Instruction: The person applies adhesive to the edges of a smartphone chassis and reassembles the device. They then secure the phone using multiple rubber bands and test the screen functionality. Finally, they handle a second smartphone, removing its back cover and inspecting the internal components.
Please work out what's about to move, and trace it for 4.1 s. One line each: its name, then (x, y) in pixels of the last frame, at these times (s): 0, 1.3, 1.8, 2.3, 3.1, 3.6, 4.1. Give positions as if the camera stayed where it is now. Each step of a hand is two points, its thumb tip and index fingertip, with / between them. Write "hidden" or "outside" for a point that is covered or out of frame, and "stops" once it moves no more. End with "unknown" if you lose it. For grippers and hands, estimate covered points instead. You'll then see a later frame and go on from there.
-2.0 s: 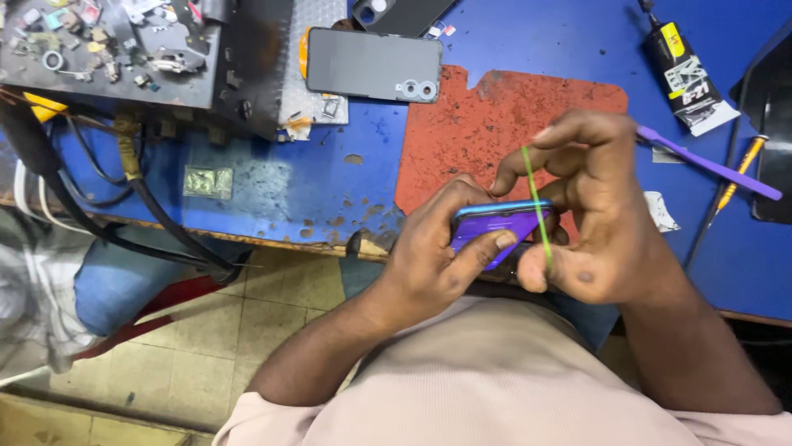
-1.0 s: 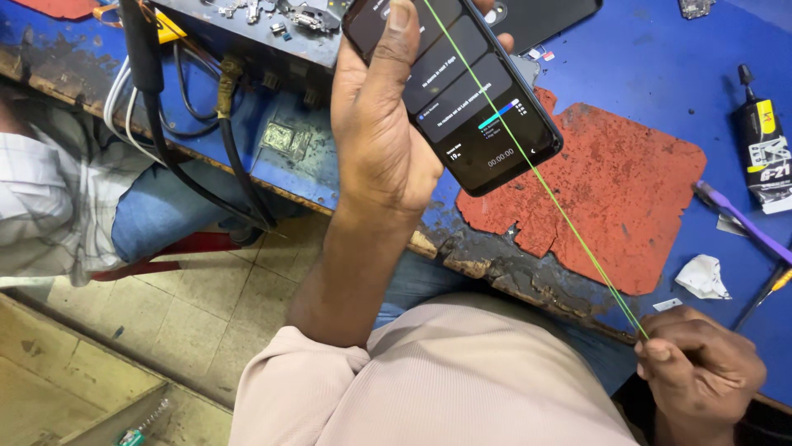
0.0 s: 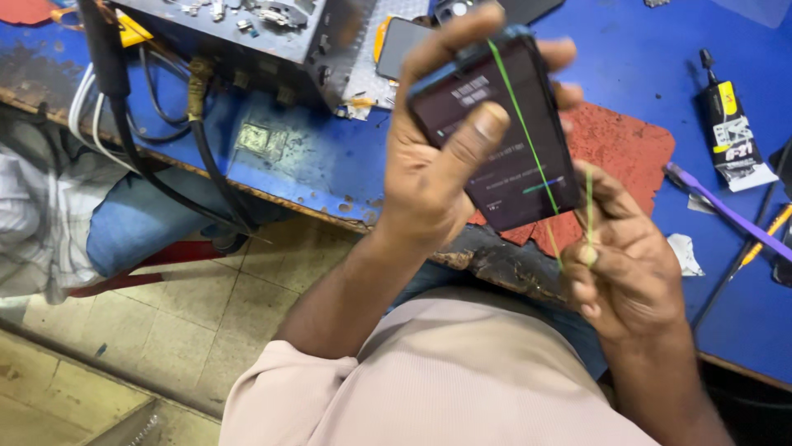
purple-blue smartphone: (497, 134) (530, 171) (506, 165) (497, 168) (523, 178) (565, 214) (552, 209)
green rubber band: (532, 155) (534, 172) (510, 173) (503, 172) (522, 177) (566, 212) (551, 209)
left hand: (498, 119)/(485, 58) (553, 162)/(542, 103) (505, 131)/(484, 90) (446, 134)/(469, 109) (437, 145)/(489, 122) (527, 238)/(537, 161) (437, 201)/(454, 179)
right hand: (596, 252)/(581, 173) (560, 223)/(612, 203) (527, 256)/(577, 256) (501, 284)/(584, 196) (523, 256)/(581, 182) (576, 270)/(630, 191) (648, 261)/(651, 255)

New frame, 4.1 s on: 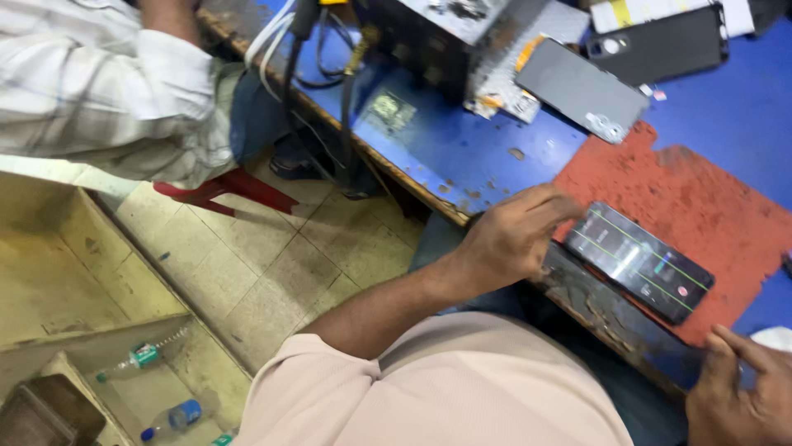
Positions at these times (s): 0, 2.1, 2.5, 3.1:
right hand: (715, 366)/(720, 362) (682, 346)/(695, 356) (733, 351)/(758, 358) (737, 284)/(745, 271)

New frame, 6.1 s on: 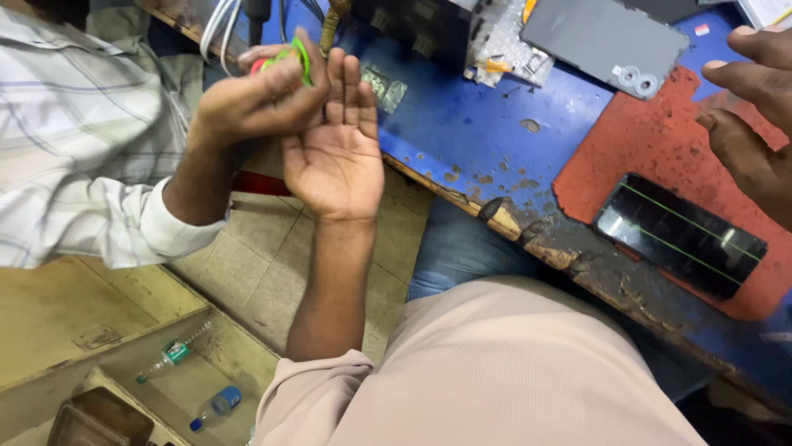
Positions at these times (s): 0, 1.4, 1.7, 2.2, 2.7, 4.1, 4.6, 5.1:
purple-blue smartphone: (681, 235) (681, 235) (681, 235) (661, 233) (677, 216) (729, 222) (701, 185) (595, 246)
green rubber band: (681, 235) (681, 235) (681, 235) (666, 232) (679, 216) (750, 222) (704, 179) (593, 245)
bunch of colourful rubber bands: hidden (584, 170) (578, 165) (566, 156) stops
pink rubber band: hidden outside (680, 192) hidden hidden (765, 229) (711, 140) (557, 290)
left hand: (281, 117)/(314, 62) (627, 118)/(644, 137) (664, 143)/(668, 108) (665, 184)/(663, 175) (615, 209)/(621, 153) (717, 236)/(779, 199) (746, 175)/(776, 126) (603, 254)/(626, 235)
right hand: (714, 119)/(723, 76) outside (702, 194)/(718, 197) (631, 279)/(687, 209) (638, 251)/(738, 177) (750, 261)/(789, 194) (673, 250)/(732, 204) (677, 159)/(676, 138)

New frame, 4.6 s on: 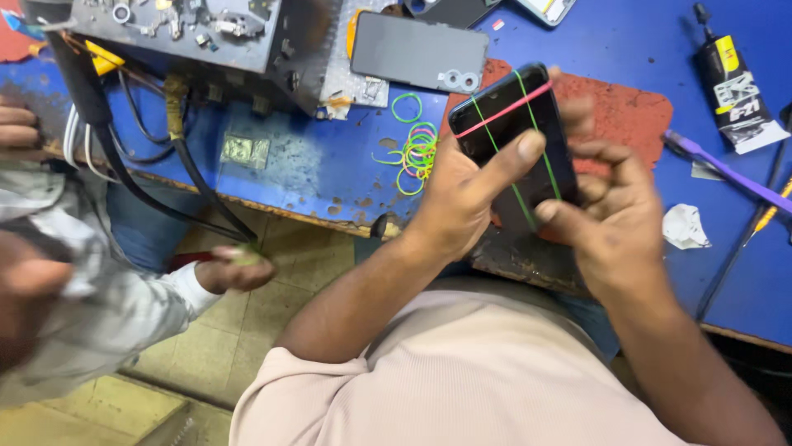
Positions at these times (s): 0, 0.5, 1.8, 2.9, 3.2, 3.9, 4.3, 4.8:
purple-blue smartphone: (516, 151) (475, 227) (506, 210) (393, 194) (308, 212) (327, 206) (403, 209) (527, 241)
green rubber band: (514, 146) (471, 228) hidden hidden (308, 219) (328, 215) (400, 206) (459, 189)
pink rubber band: (502, 111) (458, 279) hidden hidden (359, 252) (368, 248) (418, 259) hidden
green rubber band: (406, 108) (406, 108) (481, 216) (387, 206) (275, 191) (301, 183) (394, 195) (463, 170)
green rubber band: hidden (330, 106) (330, 106) (330, 106) (335, 106) (346, 106) (434, 164) (523, 233)
left hand: (530, 137)/(553, 81) (479, 234)/(501, 206) (499, 234)/(501, 216) (412, 207)/(414, 173) (313, 185)/(317, 148) (338, 180)/(344, 147) (426, 199)/(425, 158) (519, 273)/(529, 253)
right hand: (544, 206)/(577, 149) (498, 131)/(492, 113) (512, 242)/(506, 172) (462, 122)/(457, 108) (360, 120)/(370, 102) (368, 91)/(355, 74) (471, 150)/(479, 151) (552, 247)/(534, 209)

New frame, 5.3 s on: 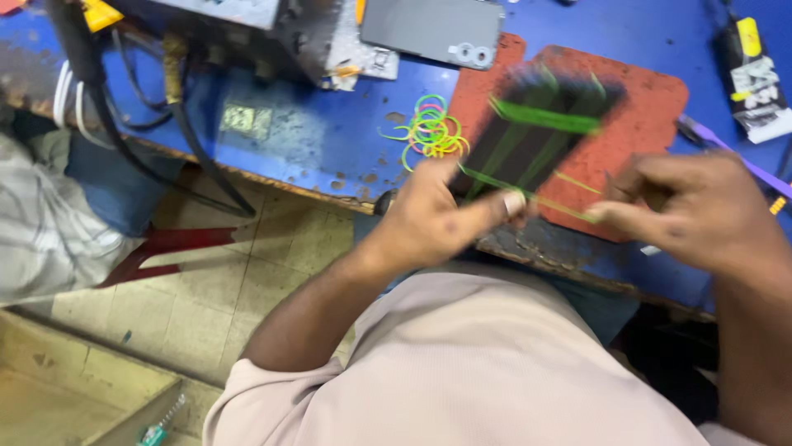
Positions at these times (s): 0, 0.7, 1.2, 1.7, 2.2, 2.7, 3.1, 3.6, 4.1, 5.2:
purple-blue smartphone: (532, 142) (560, 191) (545, 155) (557, 200) (566, 159) (568, 172) (587, 174) (601, 261) (629, 289) outside
green rubber band: (526, 149) (560, 184) (543, 159) (561, 194) (567, 149) (571, 162) (591, 166) (594, 261) (617, 291) hidden
pink rubber band: hidden hidden hidden hidden (519, 235) (522, 236) (541, 237) (555, 273) (580, 289) outside
green rubber band: (544, 118) (591, 183) (553, 139) (591, 201) (590, 105) (595, 122) (616, 125) hidden hidden hidden
green rubber band: (544, 196) (587, 146) (581, 192) (529, 194) (556, 165) (559, 179) (576, 183) (630, 262) (648, 303) hidden
left hand: (524, 208)/(529, 202) (514, 220)/(532, 172) (520, 200)/(532, 198) (508, 229)/(529, 162) (498, 139)/(580, 178) (518, 151)/(574, 174) (539, 150)/(593, 177) (653, 208)/(615, 250) (702, 233)/(639, 274) (473, 108)/(487, 100)
right hand: (595, 217)/(612, 208) (690, 162)/(655, 100) (754, 184)/(712, 227) (568, 251)/(573, 166) (618, 189)/(622, 184) (622, 202)/(624, 192) (637, 211)/(635, 198) (623, 271)/(637, 227) (617, 299)/(662, 263) outside

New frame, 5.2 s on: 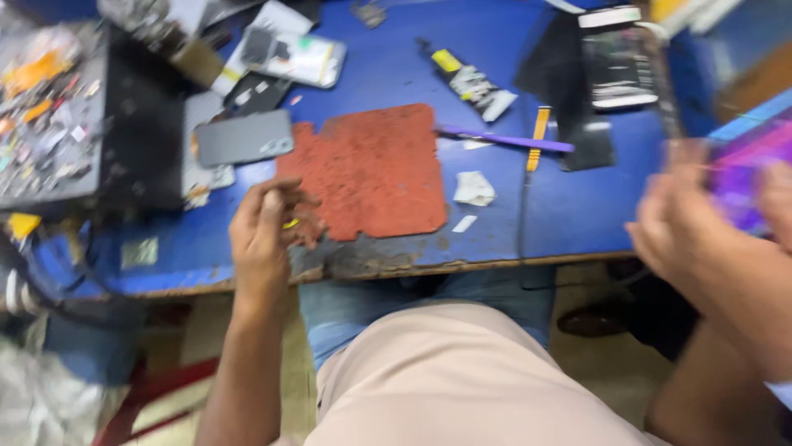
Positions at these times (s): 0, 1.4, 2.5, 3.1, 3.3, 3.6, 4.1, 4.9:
teal smartphone with Meetoo screen film: (295, 57) (358, 35) (332, 44) (349, 106) (352, 104) (356, 107) (361, 122) (357, 118)
left hand: (273, 193)/(295, 183) (357, 87)/(372, 5) (352, 71)/(361, 52) (330, 97)/(334, 96) (337, 90)/(337, 97) (342, 99)/(341, 99) (389, 136)/(328, 80) (399, 152)/(358, 103)
right hand: (665, 186)/(727, 124) (489, 138)/(504, 97) (408, 105)/(399, 67) (401, 162)/(394, 147) (399, 162)/(391, 141) (395, 162)/(389, 136) (400, 172)/(391, 150) (398, 124)/(400, 107)

